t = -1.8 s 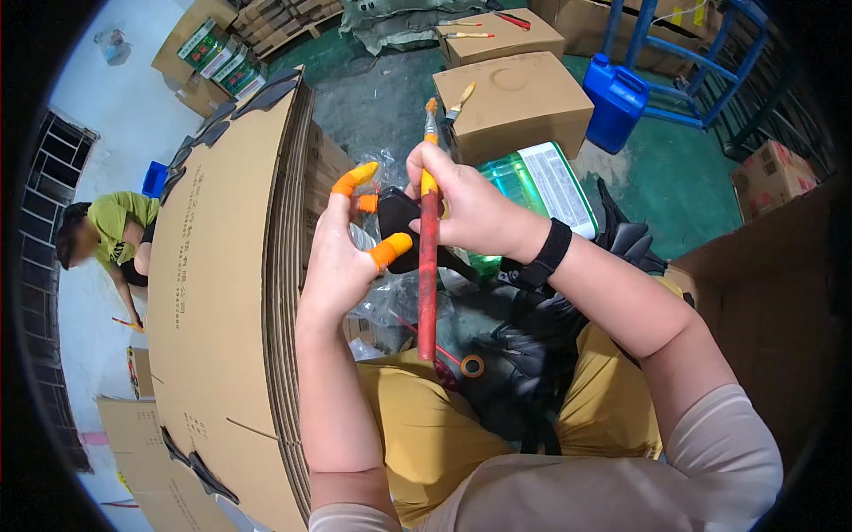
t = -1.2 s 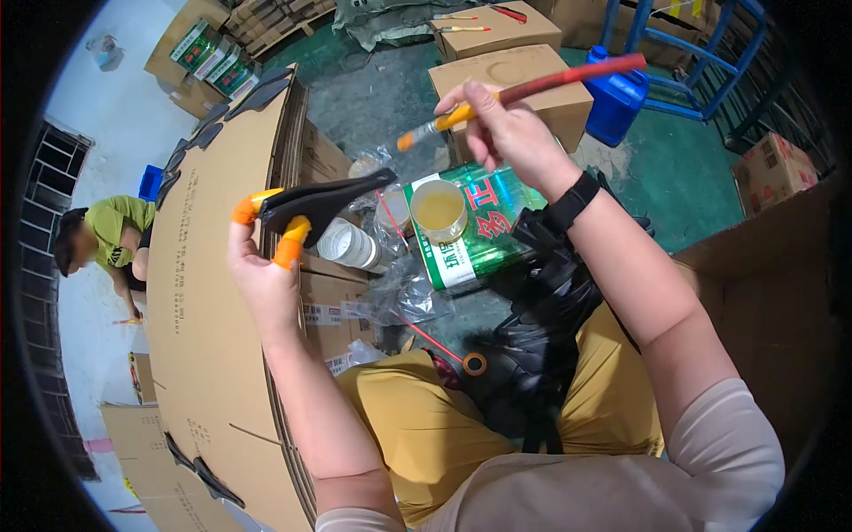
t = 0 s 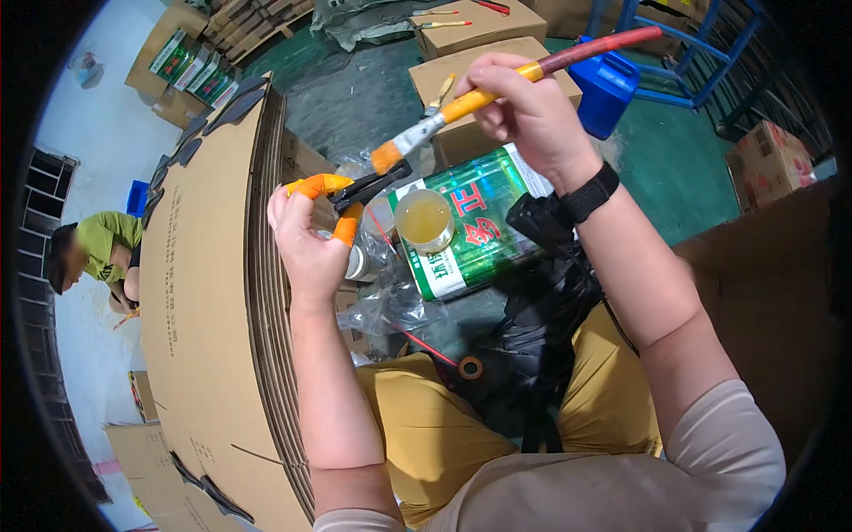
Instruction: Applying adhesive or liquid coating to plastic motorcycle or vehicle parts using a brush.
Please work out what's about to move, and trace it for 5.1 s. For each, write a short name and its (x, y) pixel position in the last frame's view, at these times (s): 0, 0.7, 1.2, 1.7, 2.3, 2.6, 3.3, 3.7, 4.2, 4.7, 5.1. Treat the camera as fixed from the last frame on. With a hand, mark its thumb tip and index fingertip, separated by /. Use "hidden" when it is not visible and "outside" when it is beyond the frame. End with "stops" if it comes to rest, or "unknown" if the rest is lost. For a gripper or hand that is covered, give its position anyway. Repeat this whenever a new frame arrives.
long red and yellow paintbrush: (519, 77) (498, 95) (562, 81) (560, 77) (461, 151) (460, 150) (482, 126) (495, 140) (498, 129) (558, 97) (567, 79)
black V-shaped plastic part: (369, 186) (388, 179) (336, 191) (329, 197) (293, 213) (304, 213) (337, 207) (334, 207) (347, 210) (309, 218) (314, 236)
left hand: (353, 214)/(334, 185) (347, 210)/(328, 178) (305, 229)/(268, 202) (285, 243)/(250, 219) (245, 252)/(235, 223) (256, 243)/(247, 218) (283, 225)/(283, 202) (274, 223)/(280, 207) (296, 216)/(297, 198) (237, 244)/(241, 225) (237, 284)/(215, 241)
right hand: (476, 72)/(465, 93) (449, 91)/(438, 118) (521, 76)/(514, 91) (510, 72)/(502, 90) (423, 177)/(431, 177) (428, 181)/(438, 178) (408, 147)/(417, 160) (404, 168)/(415, 172) (408, 154)/(419, 165) (506, 107)/(509, 124) (537, 67)/(525, 92)

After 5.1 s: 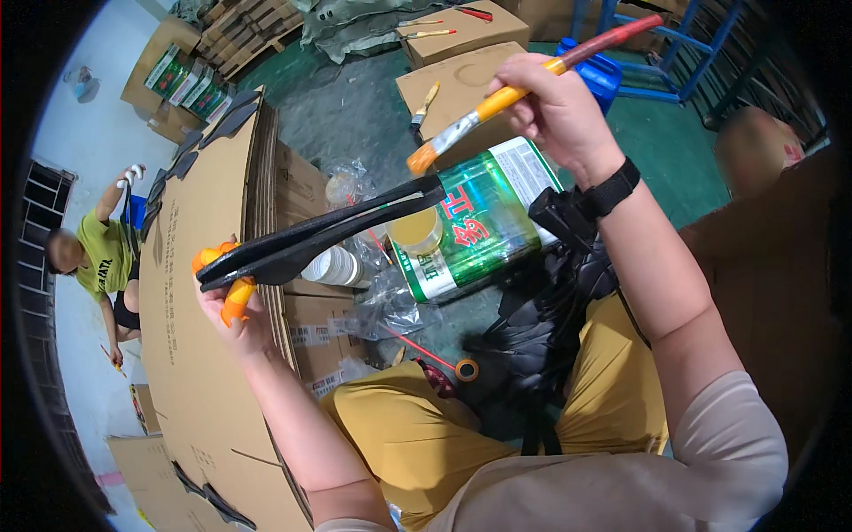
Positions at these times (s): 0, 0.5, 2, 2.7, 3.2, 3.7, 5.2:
long red and yellow paintbrush: (535, 77) (550, 75) (512, 93) (573, 58) (571, 69) (579, 79) (547, 165)
black V-shaped plastic part: (306, 239) (293, 242) (380, 269) (372, 247) (400, 253) (412, 252) (489, 124)
left hand: (234, 285)/(213, 247) (223, 314)/(198, 254) (360, 344)/(366, 329) (345, 319)/(340, 319) (374, 323)/(373, 315) (391, 318)/(380, 312) (448, 178)/(429, 150)
right hand: (507, 69)/(497, 93) (516, 65)/(507, 87) (466, 105)/(464, 134) (540, 49)/(533, 69) (528, 75)/(523, 96) (536, 89)/(533, 113) (500, 170)/(518, 163)

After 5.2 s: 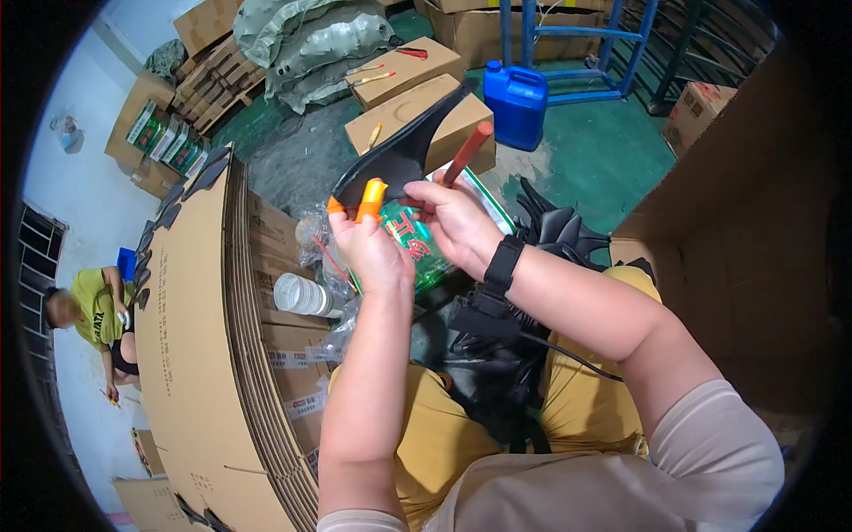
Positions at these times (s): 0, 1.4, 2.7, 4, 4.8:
long red and yellow paintbrush: (450, 177) (466, 206) (366, 203) (479, 228) (472, 236)
black V-shaped plastic part: (397, 153) (430, 225) stops
left hand: (369, 202)/(351, 182) (415, 283)/(423, 263) (431, 340)/(435, 338) (449, 339)/(458, 332) (448, 342)/(453, 334)
right hand: (408, 188)/(427, 180) (464, 204)/(475, 187) (350, 226)/(356, 221) (449, 239)/(460, 238) (444, 251)/(451, 249)

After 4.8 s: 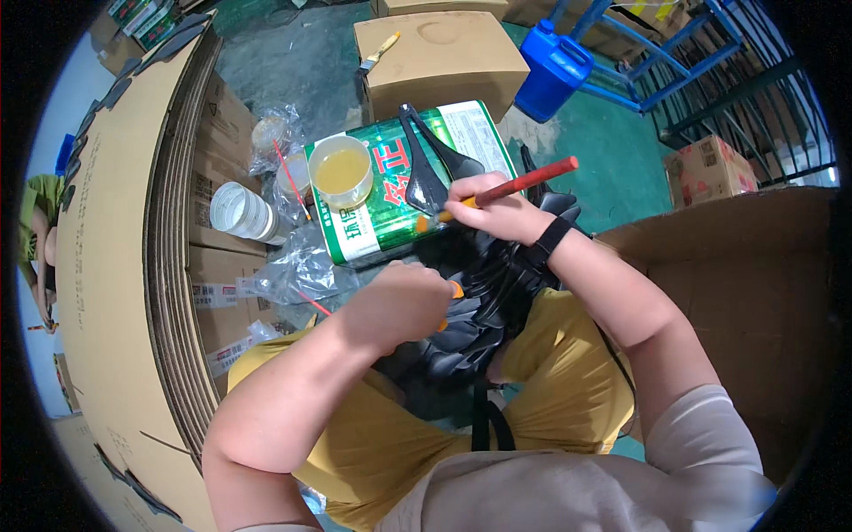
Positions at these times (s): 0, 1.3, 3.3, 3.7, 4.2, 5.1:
long red and yellow paintbrush: (490, 196) (532, 188) (544, 167) (547, 158) (552, 177) (527, 178)
left hand: (429, 315)/(434, 304) (423, 314)/(431, 297) (418, 303)/(425, 289) stops
right hand: (451, 203)/(457, 202) (496, 194)/(501, 200) (512, 161)/(514, 169) (513, 150)/(512, 158) (520, 172)/(522, 177) (500, 170)/(499, 163)

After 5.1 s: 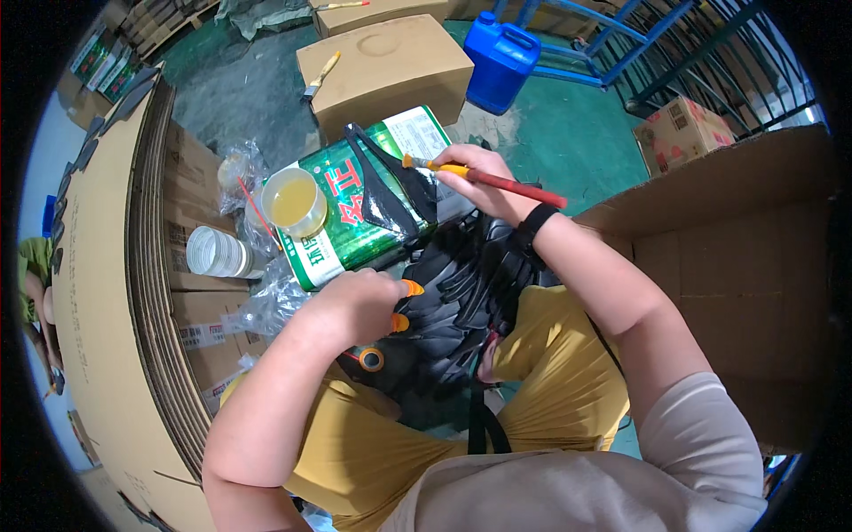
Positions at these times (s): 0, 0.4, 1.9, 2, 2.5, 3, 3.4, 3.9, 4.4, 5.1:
long red and yellow paintbrush: (477, 177) (462, 161) (589, 109) (591, 106) (637, 79) (631, 49) (523, 19) (439, 21) (453, 22) (449, 31)
black V-shaped plastic part: (391, 186) (391, 186) (385, 200) (382, 199) (395, 187) (233, 84) (128, 518) outside outside outside
left hand: (391, 322)/(394, 301) (383, 324)/(393, 299) (347, 131)/(341, 123) (343, 132)/(339, 124) (360, 105)/(354, 97) (82, 211)/(94, 193) outside outside outside outside
right hand: (447, 174)/(446, 167) (427, 162)/(428, 157) (542, 93)/(542, 114) (544, 89)/(541, 109) (605, 51)/(583, 61) (634, 36)/(618, 26) outside (437, 6)/(418, 13) (450, 5)/(430, 12) (447, 12)/(426, 22)

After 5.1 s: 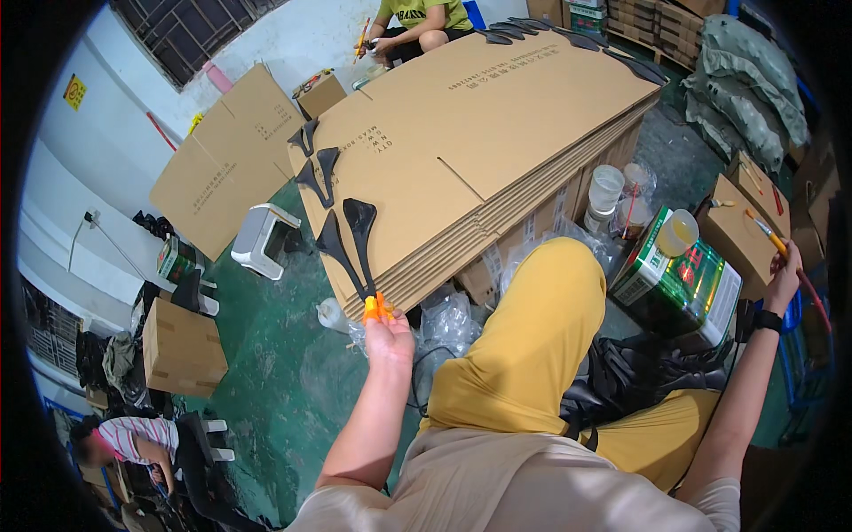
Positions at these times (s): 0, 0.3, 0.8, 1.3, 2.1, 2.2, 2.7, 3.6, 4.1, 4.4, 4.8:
long red and yellow paintbrush: (785, 253) (784, 251) (784, 252) (784, 253) (781, 249) (780, 248) (778, 249) (777, 249) (777, 239) (721, 155) (454, 170)
left hand: (368, 305)/(372, 294) (369, 306)/(372, 296) (371, 301)/(377, 293) (373, 301)/(376, 292) (375, 301)/(376, 295) (374, 301)/(375, 296) (375, 305)/(376, 296) (373, 310)/(377, 300) (373, 309)/(379, 299) (376, 313)/(381, 303) (373, 325)/(378, 313)
right hand: (791, 244)/(783, 239) (790, 243)/(782, 239) (790, 244)/(781, 239) (790, 244)/(780, 240) (788, 240)/(779, 236) (786, 240)/(777, 236) (785, 240)/(776, 236) (783, 239)/(774, 236) (785, 231)/(775, 227) (723, 141)/(703, 131) (409, 177)/(409, 179)

